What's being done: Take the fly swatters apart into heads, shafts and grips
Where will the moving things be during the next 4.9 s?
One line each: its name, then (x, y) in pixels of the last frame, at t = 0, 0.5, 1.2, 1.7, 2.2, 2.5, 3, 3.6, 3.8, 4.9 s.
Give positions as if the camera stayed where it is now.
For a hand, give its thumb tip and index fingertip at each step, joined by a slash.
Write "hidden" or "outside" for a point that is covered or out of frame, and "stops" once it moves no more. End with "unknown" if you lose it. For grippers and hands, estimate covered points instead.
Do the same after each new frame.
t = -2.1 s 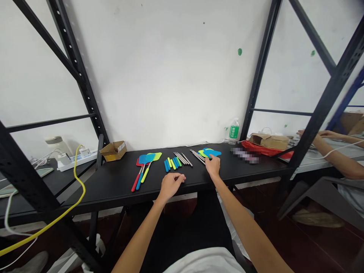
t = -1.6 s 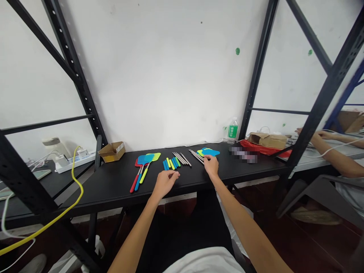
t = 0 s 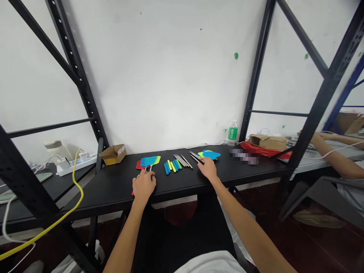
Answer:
bunch of metal shafts: (197, 158) (195, 158) (190, 160) (190, 161) (189, 161) (188, 160) stops
right hand: (200, 163)/(199, 160) (200, 167)/(197, 161) (198, 166)/(193, 164) (194, 171)/(189, 162) (195, 170)/(187, 165) (194, 171)/(186, 168) (188, 168)/(185, 163) (189, 169)/(187, 162) (190, 168)/(187, 162) (194, 168)/(186, 161)

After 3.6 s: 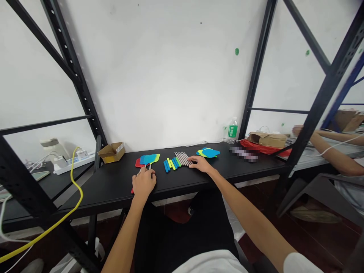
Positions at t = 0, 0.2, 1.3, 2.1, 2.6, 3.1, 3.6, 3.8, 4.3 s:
yellow-green swatter head: (158, 157) (158, 157) (159, 158) (161, 158) (161, 155) (185, 144) (214, 157) (220, 156) (215, 156)
yellow-green swatter grip: hidden hidden (152, 175) (153, 174) (152, 174) (162, 161) (160, 166) (163, 166) (165, 165)
metal swatter shaft: (150, 166) (150, 166) (153, 166) (154, 166) (156, 165) (171, 154) (186, 162) (191, 160) (186, 162)
left hand: (152, 174)/(154, 173) (152, 174)/(154, 174) (153, 174)/(154, 173) (153, 175)/(155, 173) (153, 172)/(156, 170) (159, 162)/(162, 159) (167, 162)/(167, 157) (172, 168)/(169, 161) (163, 163)/(164, 168)
right hand: (189, 167)/(186, 160) (189, 166)/(187, 159) (194, 166)/(186, 159) (194, 166)/(187, 159) (199, 169)/(194, 161) (210, 158)/(207, 151) (219, 156)/(211, 151) (220, 151)/(214, 151) (221, 155)/(213, 149)

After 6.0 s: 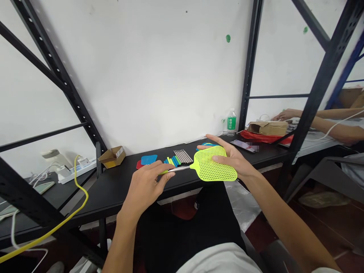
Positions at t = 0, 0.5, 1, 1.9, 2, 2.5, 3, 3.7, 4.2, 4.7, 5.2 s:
yellow-green swatter head: (214, 164) (209, 164) (207, 158) (203, 161) (204, 161) (204, 163) (205, 166) (207, 165) (201, 162) (200, 160) (197, 159)
yellow-green swatter grip: (163, 172) hidden hidden (133, 197) (134, 198) (136, 202) (134, 203) (130, 205) (127, 203) (132, 198) (129, 199)
metal swatter shaft: (179, 169) (176, 169) (179, 169) (173, 176) (174, 177) (175, 180) (170, 181) (171, 181) (167, 179) (170, 177) (169, 175)
left hand: (172, 173)/(174, 168) (167, 171)/(169, 169) (169, 171)/(167, 181) (181, 175)/(181, 176) (183, 176)/(183, 176) (186, 177)/(179, 188) (180, 176)/(172, 192) (182, 177)/(179, 188) (178, 176)/(178, 179) (178, 175)/(179, 180) (178, 172)/(176, 179)
right hand: (214, 158)/(206, 137) (213, 163)/(202, 147) (215, 162)/(207, 153) (208, 161)/(202, 156) (209, 161)/(201, 156) (209, 165)/(202, 161) (229, 154)/(225, 164) (214, 158)/(210, 159) (211, 155)/(200, 148) (207, 161)/(201, 159) (205, 160)/(199, 156)

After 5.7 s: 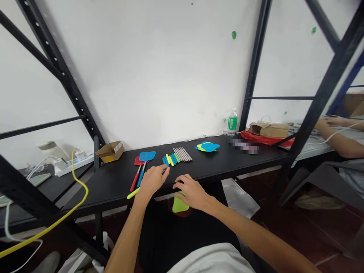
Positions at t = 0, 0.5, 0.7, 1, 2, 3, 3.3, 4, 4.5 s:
yellow-green swatter grip: (134, 193) (133, 194) (162, 189) (172, 187) (159, 180) (181, 211) (189, 242) (175, 187) (178, 170)
metal swatter shaft: (162, 172) (158, 168) (161, 166) (157, 168) (137, 167) (144, 187) (140, 216) (153, 175) (116, 173)
left hand: (168, 166)/(166, 171) (169, 162)/(166, 170) (162, 152)/(163, 163) (151, 151)/(155, 166) (113, 151)/(130, 168) (114, 164)/(134, 189) (76, 212)/(118, 235) (127, 152)/(145, 169) (70, 162)/(87, 162)
right hand: (176, 192)/(174, 188) (181, 186)/(180, 189) (175, 188)/(172, 186) (173, 186)/(171, 199) (164, 186)/(174, 194) (176, 197)/(175, 225) (176, 219)/(185, 258) (173, 194)/(179, 194) (179, 176)/(179, 176)

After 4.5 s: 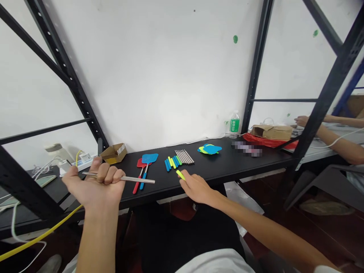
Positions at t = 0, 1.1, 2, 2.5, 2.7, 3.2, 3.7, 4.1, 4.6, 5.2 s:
yellow-green swatter grip: (181, 175) hidden hidden (162, 169) (163, 168) (166, 167) stops
metal swatter shaft: (121, 177) (130, 181) (193, 161) (193, 162) (194, 161) (192, 157) (193, 156) (197, 154) (206, 152) (206, 152)
blue swatter head: (150, 158) (150, 158) (150, 158) (150, 158) (150, 158) (150, 158) (155, 157) (185, 137) (224, 153) (227, 156)
blue swatter grip: (143, 182) (143, 182) (143, 182) (143, 182) (143, 182) (145, 174) (142, 172) (161, 163) (189, 171) (190, 165)
metal swatter shaft: (146, 169) (146, 169) (146, 169) (146, 169) (146, 169) (147, 168) (146, 166) (170, 152) (202, 164) (209, 160)
left hand: (78, 166)/(94, 167) (125, 160)/(124, 161) (160, 174)/(163, 172) (163, 175)/(166, 169) (163, 174)/(165, 170) (149, 174)/(145, 172) (144, 172)/(141, 176) (163, 163)/(161, 162) (190, 174)/(187, 171) (181, 169)/(181, 167)
right hand: (182, 181)/(182, 181) (153, 183)/(153, 192) (196, 161)/(196, 160) (194, 165)/(192, 160) (197, 166)/(192, 158) (197, 164)/(193, 158) (198, 162)/(195, 158) (199, 157)/(197, 156) (200, 156)/(200, 170) (202, 156)/(212, 169)

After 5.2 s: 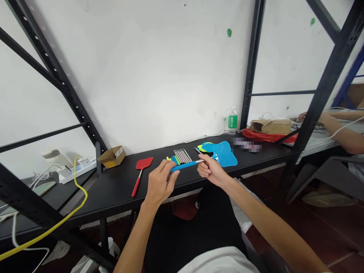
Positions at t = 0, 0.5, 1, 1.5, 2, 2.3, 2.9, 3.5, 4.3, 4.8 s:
blue swatter head: (224, 154) (234, 151) (264, 150) (210, 133) (210, 140) (199, 143) (202, 156) (207, 160) (214, 144) (212, 149)
blue swatter grip: (183, 167) (184, 167) (143, 157) (158, 169) (158, 171) (158, 171) (158, 171) (158, 171) (158, 171) hidden
metal swatter shaft: (203, 161) (203, 161) (212, 149) (223, 170) (194, 166) (180, 166) (170, 179) (174, 182) (175, 175) (167, 167)
left hand: (177, 170)/(177, 168) (172, 168)/(165, 184) (137, 156)/(135, 172) (160, 172)/(157, 175) (193, 170)/(192, 164) (182, 169)/(184, 165) (186, 172)/(186, 172) (187, 173)/(188, 181) (179, 172)/(178, 182) (171, 165)/(174, 165)
right hand: (198, 155)/(209, 168) (201, 153)/(208, 170) (220, 145)/(212, 155) (210, 142)/(207, 151) (198, 154)/(191, 155) (201, 152)/(198, 151) (210, 160)/(206, 154) (217, 148)/(220, 157) (218, 145)/(219, 147) (222, 147)/(225, 146)

